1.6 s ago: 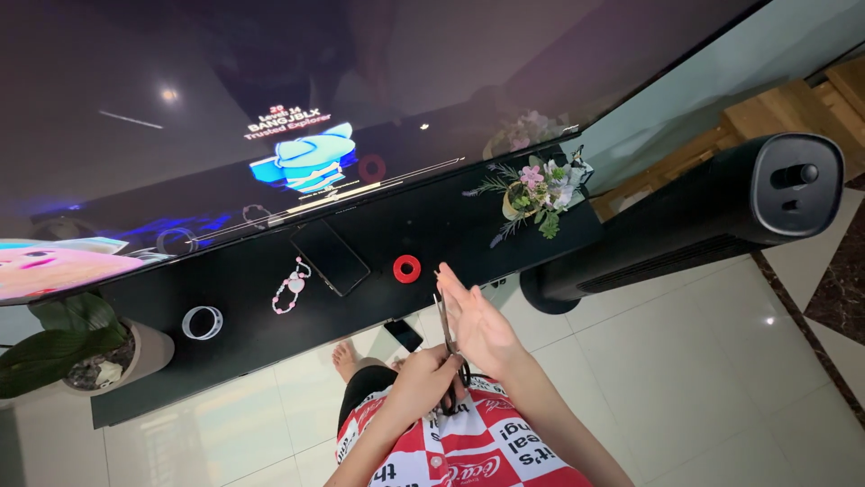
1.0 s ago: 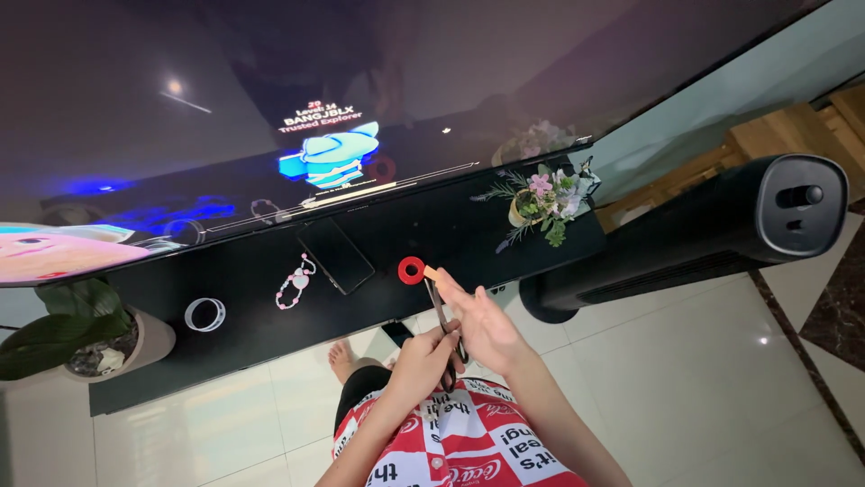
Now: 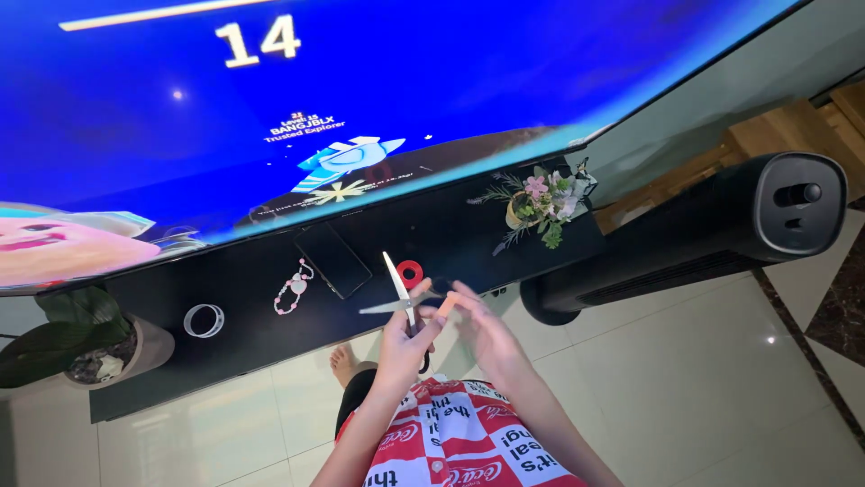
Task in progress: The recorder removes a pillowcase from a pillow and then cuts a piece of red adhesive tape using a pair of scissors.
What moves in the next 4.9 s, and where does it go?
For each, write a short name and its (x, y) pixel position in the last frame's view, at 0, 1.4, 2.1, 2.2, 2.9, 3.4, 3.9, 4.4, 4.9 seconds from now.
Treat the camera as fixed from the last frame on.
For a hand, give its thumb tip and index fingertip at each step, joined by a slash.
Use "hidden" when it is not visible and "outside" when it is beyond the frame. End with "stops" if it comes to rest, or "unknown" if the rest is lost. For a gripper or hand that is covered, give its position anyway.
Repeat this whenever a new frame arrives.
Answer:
black-handled scissors: (407, 306) (407, 319) (434, 334) (428, 341) (426, 362) (418, 351) (430, 324) (436, 309) (435, 313)
orange strip of adhesive tape: (446, 306) (441, 315) (456, 299) (450, 305) (429, 314) (422, 298) (437, 285) (438, 289) (441, 292)
left hand: (439, 319)/(425, 281) (425, 326)/(425, 302) (402, 323)/(415, 303) (394, 320)/(424, 312) (410, 314)/(415, 311) (401, 302)/(406, 296) (420, 280)/(418, 276) (418, 292)/(421, 292) (421, 292)/(417, 298)
right hand: (485, 307)/(453, 295) (432, 361)/(446, 296) (438, 392)/(478, 288) (442, 405)/(468, 289) (472, 419)/(442, 309) (447, 423)/(440, 295) (444, 368)/(441, 288) (454, 359)/(456, 285) (454, 362)/(449, 285)

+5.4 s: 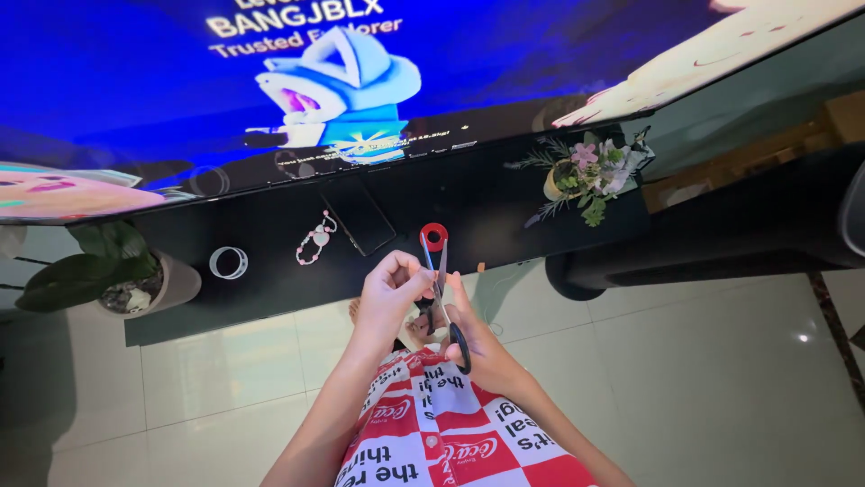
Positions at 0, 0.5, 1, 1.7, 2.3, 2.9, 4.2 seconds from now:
black-handled scissors: (441, 300) (433, 303) (435, 304) (435, 307) (442, 309) (437, 312) (483, 338)
orange strip of adhesive tape: (445, 279) (437, 279) (438, 280) (437, 285) (441, 287) (456, 284) (523, 284)
small orange piece of tape: hidden hidden hidden hidden hidden (415, 280) (512, 251)
left hand: (430, 274)/(421, 275) (424, 272)/(416, 272) (425, 274)/(417, 275) (428, 279)/(418, 280) (431, 283)/(422, 282) (422, 281)/(415, 278) (506, 292)/(506, 289)
right hand: (454, 355)/(450, 269) (431, 356)/(448, 274) (442, 356)/(450, 276) (439, 348)/(449, 279) (444, 355)/(454, 284) (448, 355)/(469, 277) (510, 400)/(521, 280)

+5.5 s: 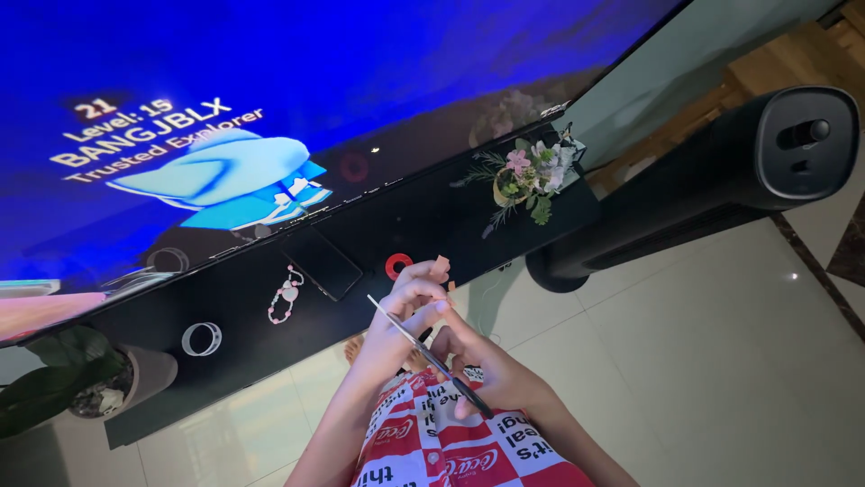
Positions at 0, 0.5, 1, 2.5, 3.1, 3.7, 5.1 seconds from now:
black-handled scissors: (430, 356) (426, 355) (427, 356) (424, 362) (456, 363) (484, 394) (395, 408)
orange strip of adhesive tape: (443, 306) (445, 294) (444, 304) (444, 308) hidden hidden (408, 353)
small orange piece of tape: (442, 262) (435, 266) (436, 271) (433, 277) (442, 282) (471, 300) hidden
left hand: (443, 309)/(445, 303) (438, 308)/(438, 304) (435, 314)/(435, 309) (441, 312)/(429, 315) (444, 314)/(440, 310) (448, 366)/(451, 336) (406, 375)/(405, 350)
right hand: (461, 416)/(438, 298) (450, 419)/(448, 291) (467, 420)/(438, 297) (431, 426)/(441, 301) (522, 418)/(448, 297) (510, 374)/(452, 367) (453, 468)/(405, 357)

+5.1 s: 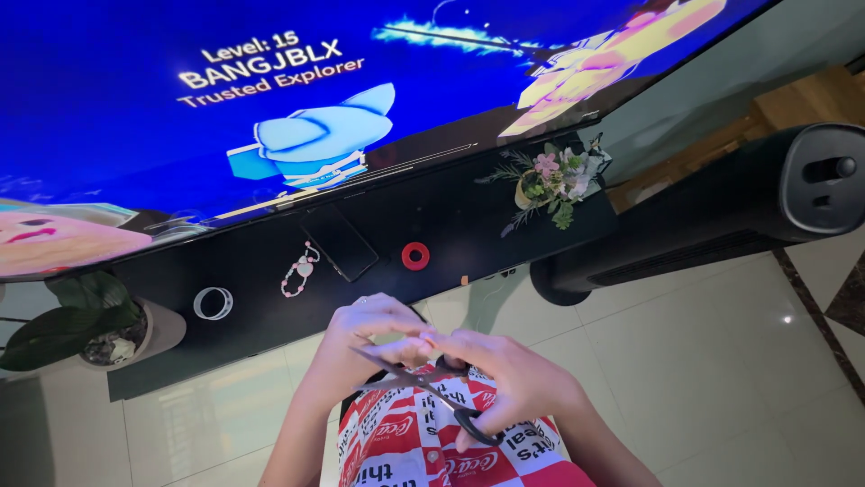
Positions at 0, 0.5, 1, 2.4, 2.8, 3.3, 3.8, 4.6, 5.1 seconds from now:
black-handled scissors: (423, 383) (428, 368) (469, 339) (449, 236) stops
orange strip of adhesive tape: (430, 337) hidden hidden (456, 249) (455, 265) (454, 272) (446, 283) (458, 270) (465, 274)
small orange piece of tape: hidden hidden hidden (412, 288) (430, 296) (437, 303) stops
left hand: (427, 357)/(428, 333) (423, 331)/(423, 332) (401, 300)/(420, 285) (417, 304)/(414, 287) (423, 311)/(428, 292) (432, 318)/(435, 302) (427, 318)/(432, 302) (419, 320)/(424, 303) (425, 320)/(431, 305)
right hand: (466, 452)/(427, 340) (441, 431)/(422, 329) (493, 406)/(460, 303) (443, 289)/(453, 252) (446, 303)/(451, 266) (435, 318)/(452, 272) (428, 324)/(441, 282) (441, 316)/(459, 270) (452, 311)/(464, 272)

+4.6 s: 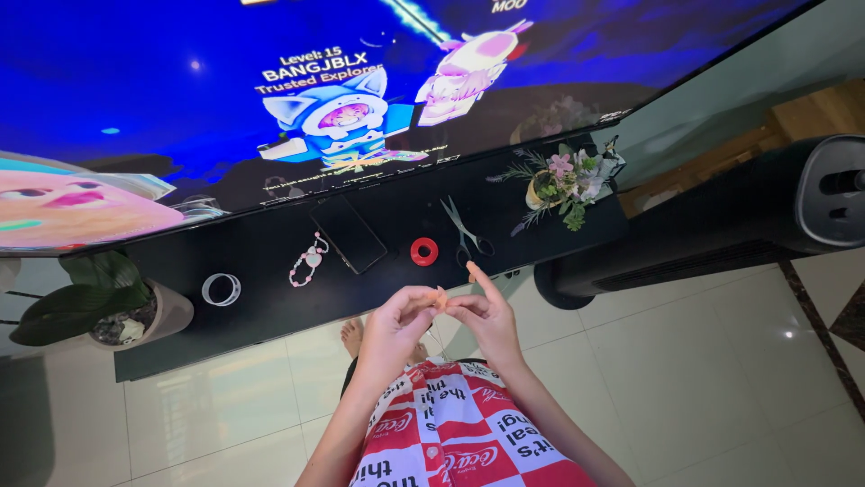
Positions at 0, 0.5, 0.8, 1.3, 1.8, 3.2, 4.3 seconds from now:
orange strip of adhesive tape: (470, 265) (478, 269) (473, 271) (486, 267) hidden (469, 318) (458, 326)
small orange piece of tape: (441, 300) (447, 300) (449, 300) (461, 301) (460, 309) (436, 297) (426, 310)
left hand: (431, 312)/(437, 295) (438, 312)/(444, 298) (440, 312)/(448, 298) (450, 310)/(459, 301) (454, 324)/(462, 307) (446, 323)/(437, 296) (433, 333)/(428, 311)
right hand: (452, 310)/(471, 265) (463, 305)/(477, 267) (469, 300)/(473, 268) (471, 303)/(485, 266) (460, 311)/(495, 290) (445, 320)/(470, 315) (437, 332)/(459, 324)

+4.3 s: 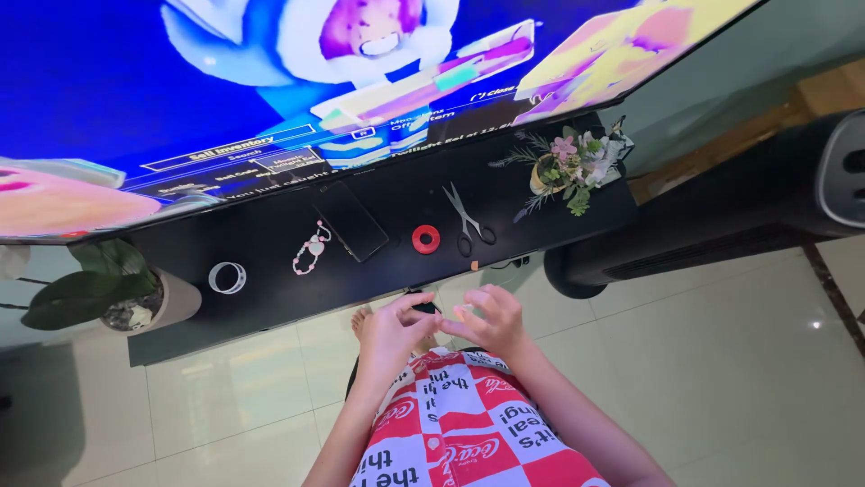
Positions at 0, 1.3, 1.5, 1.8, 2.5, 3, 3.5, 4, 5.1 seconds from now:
orange strip of adhesive tape: (459, 313) (465, 321) (471, 316) (504, 230) (462, 240) (460, 242) (448, 247) (453, 233) (429, 247)
small orange piece of tape: (428, 296) (403, 277) (407, 279) (419, 278) (418, 262) (425, 261) (419, 253) (391, 258) (403, 241)
left hand: (435, 319)/(430, 297) (435, 329)/(403, 275) (444, 332)/(409, 277) (423, 309)/(419, 279) (441, 301)/(428, 259) (446, 295)/(428, 261) (447, 306)/(421, 253) (438, 296)/(397, 256) (426, 283)/(405, 243)
right hand: (440, 318)/(460, 310) (429, 324)/(459, 318) (433, 320)/(464, 311) (470, 284)/(508, 230) (455, 277)/(463, 239) (460, 278)/(463, 243) (452, 274)/(448, 245) (421, 268)/(454, 233) (437, 270)/(431, 244)

